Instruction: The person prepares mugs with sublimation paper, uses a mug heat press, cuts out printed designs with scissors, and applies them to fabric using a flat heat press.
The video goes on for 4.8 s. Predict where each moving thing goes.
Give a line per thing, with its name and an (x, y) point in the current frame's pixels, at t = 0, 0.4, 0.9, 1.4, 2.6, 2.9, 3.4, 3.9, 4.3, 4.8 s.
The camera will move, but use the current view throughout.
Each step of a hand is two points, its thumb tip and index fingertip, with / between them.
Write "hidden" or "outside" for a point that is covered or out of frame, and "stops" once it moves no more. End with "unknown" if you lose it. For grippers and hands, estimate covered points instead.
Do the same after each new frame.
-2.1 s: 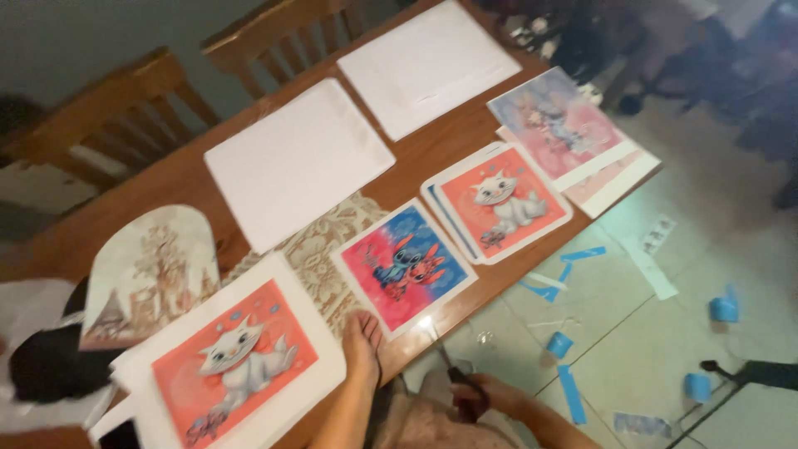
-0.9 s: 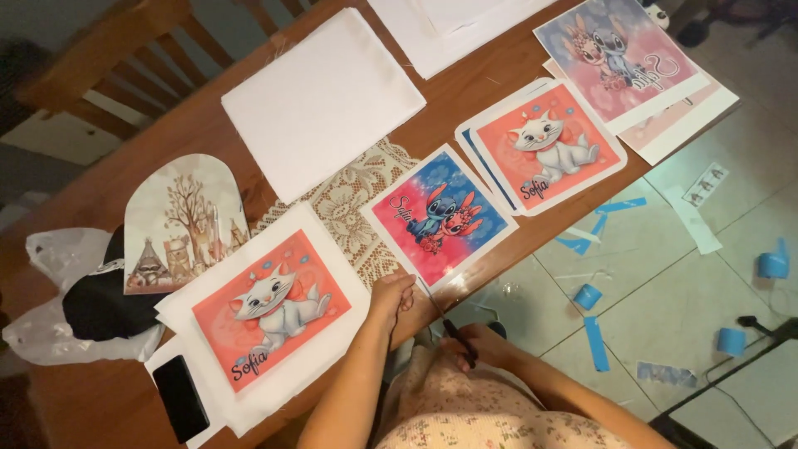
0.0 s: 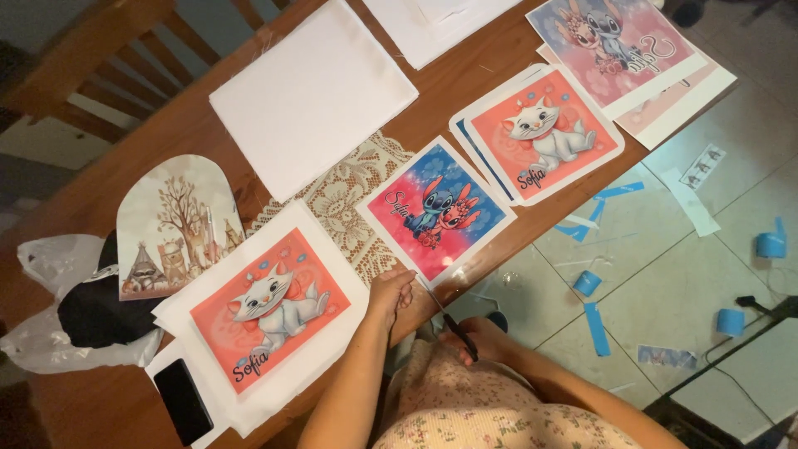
left hand: (415, 271)/(410, 275) (413, 280)/(415, 284) (416, 282)/(418, 287) (417, 283)/(420, 292) (416, 288)/(420, 290) (416, 288)/(420, 290) (418, 289)/(420, 291) (419, 290)/(421, 293) (420, 295)/(421, 295) (423, 300)/(425, 297)

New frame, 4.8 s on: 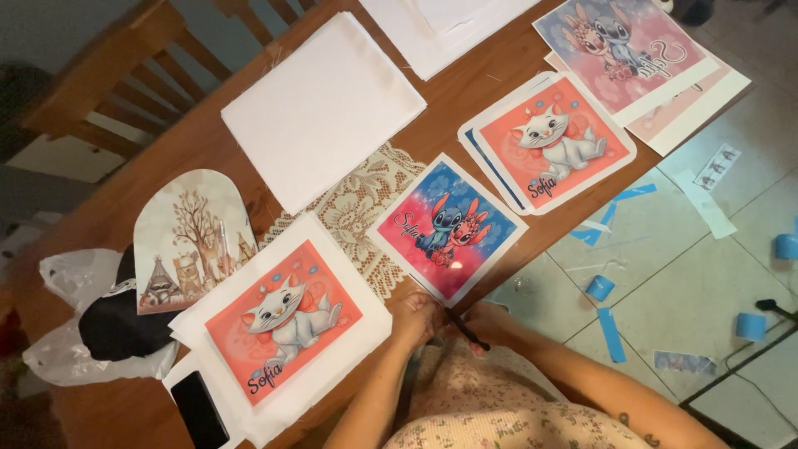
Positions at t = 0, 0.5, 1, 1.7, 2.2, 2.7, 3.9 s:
black-handled scissors: (454, 318) (447, 312) (444, 309) (437, 304) (436, 303) (432, 306) (427, 302)
left hand: (433, 307)/(435, 304) (430, 306)/(435, 301) (428, 307)/(436, 298) (428, 301)/(426, 295) (419, 286)/(414, 281) (411, 291)/(416, 286) (411, 289)/(412, 285)
right hand: (452, 333)/(464, 346) (444, 329)/(450, 339) (443, 323)/(455, 335) (435, 314)/(449, 325) (428, 312)/(447, 328) (434, 315)/(450, 328) (427, 304)/(442, 312)

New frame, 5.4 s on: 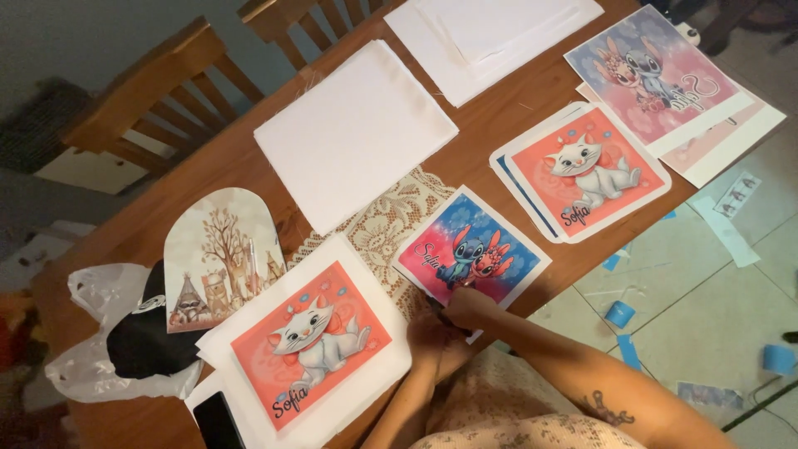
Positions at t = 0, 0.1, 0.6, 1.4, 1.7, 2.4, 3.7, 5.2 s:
black-handled scissors: (436, 307) (436, 307) (434, 307) (427, 301) (424, 299) (417, 295) (721, 350) (679, 413)
pink and blue Stitch printed fabric square: (471, 259) (471, 259) (469, 261) (469, 265) (468, 264) (467, 263) (476, 270) outside
left hand: (468, 332)/(446, 328) (460, 308)/(448, 327) (466, 326)/(452, 330) (440, 325)/(449, 324) (444, 323)/(456, 329) (446, 312)/(452, 344) (483, 370)/(486, 320) (661, 446)/(674, 442)
right hand: (452, 318)/(462, 322) (449, 316)/(461, 324) (440, 308)/(454, 329) (431, 308)/(451, 321) (431, 305)/(449, 318) (422, 299)/(441, 316) (705, 372)/(746, 363) outside/(744, 443)

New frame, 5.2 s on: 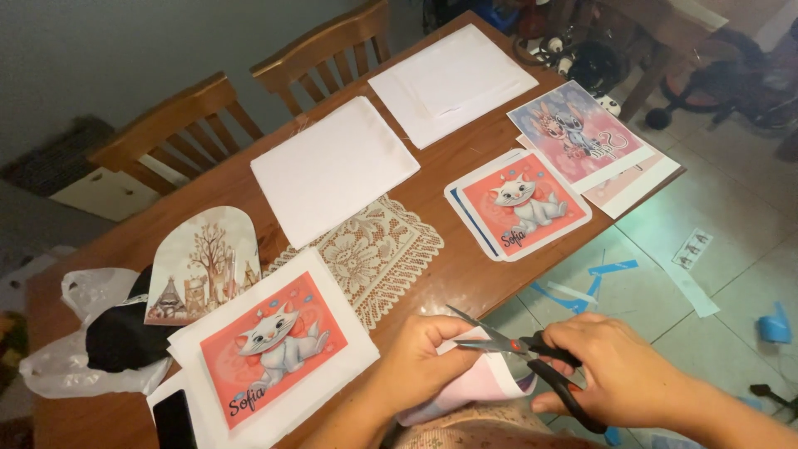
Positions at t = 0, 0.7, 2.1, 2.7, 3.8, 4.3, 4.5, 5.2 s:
black-handled scissors: (529, 353) (529, 356) (538, 356) (616, 293) (533, 347) (535, 348) stops
pink and blue Stitch printed fabric square: (474, 378) (472, 379) (477, 389) (517, 340) (477, 370) (471, 370) stops
left hand: (482, 346)/(495, 346) (482, 350)/(486, 356) (488, 366)/(479, 369) (458, 359)/(454, 349) (501, 346)/(486, 366) (487, 352)/(488, 352) (483, 351)/(483, 345) (481, 350)/(481, 346)
right hand: (528, 409)/(572, 373) (534, 406)/(578, 374) (551, 391)/(593, 364) (582, 332)/(601, 335) (526, 406)/(574, 367) (540, 401)/(587, 368) (551, 395)/(596, 366) (549, 403)/(595, 370)

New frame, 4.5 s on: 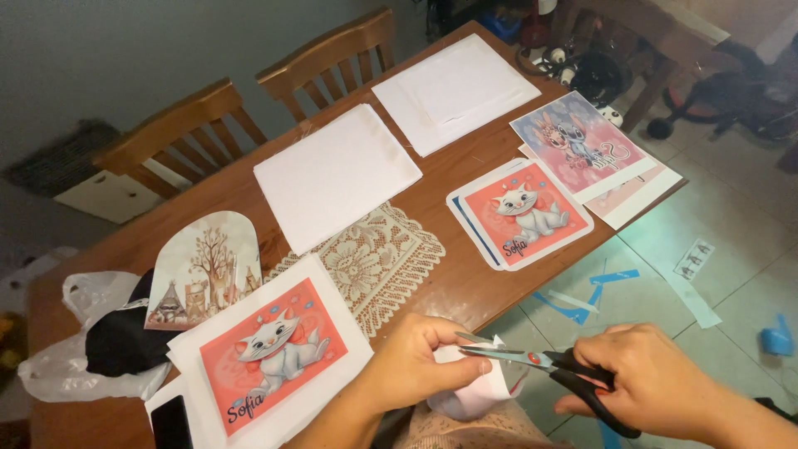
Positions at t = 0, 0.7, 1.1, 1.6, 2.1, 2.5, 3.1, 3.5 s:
black-handled scissors: (544, 362) (543, 366) (542, 368) (534, 369) (533, 366) (552, 325) (467, 303) (406, 307)
pink and blue Stitch printed fabric square: (475, 382) (473, 387) (478, 398) (472, 393) (475, 387) (468, 365) (430, 240) (416, 273)
left hand: (487, 366)/(486, 360) (484, 365)/(485, 360) (489, 376)/(481, 381) (476, 362)/(482, 364) (473, 357)/(481, 358) (462, 326)/(463, 325) (350, 228)/(359, 229) (355, 267)/(361, 269)
right hand: (555, 411)/(600, 382) (552, 419)/(599, 386) (554, 410)/(600, 387) (534, 438)/(584, 396) (539, 424)/(586, 389) (539, 363)/(563, 348) (469, 304)/(473, 292) (408, 314)/(411, 305)

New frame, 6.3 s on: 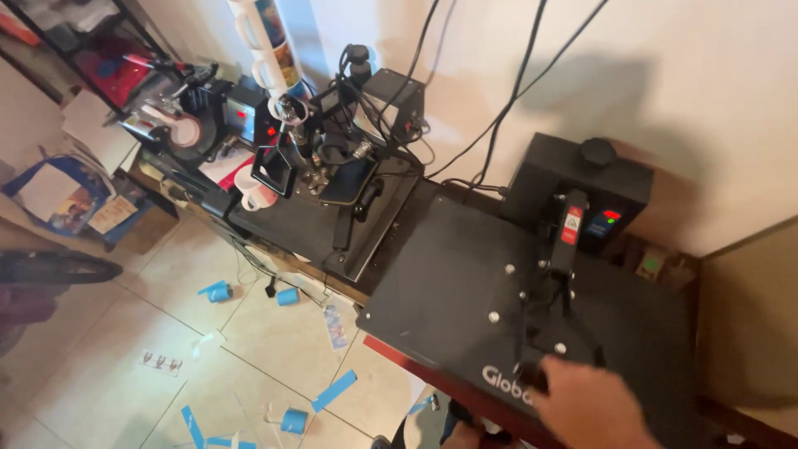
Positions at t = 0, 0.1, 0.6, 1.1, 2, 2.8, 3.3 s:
black Global heat press lid with handle: (524, 318) (527, 311) (552, 292) (587, 264) stops
blue-backed sublimation transfer sheet: hidden hidden (509, 318) (509, 318) (501, 338) outside outside
right hand: (529, 388)/(554, 386) (550, 371)/(577, 363) unknown

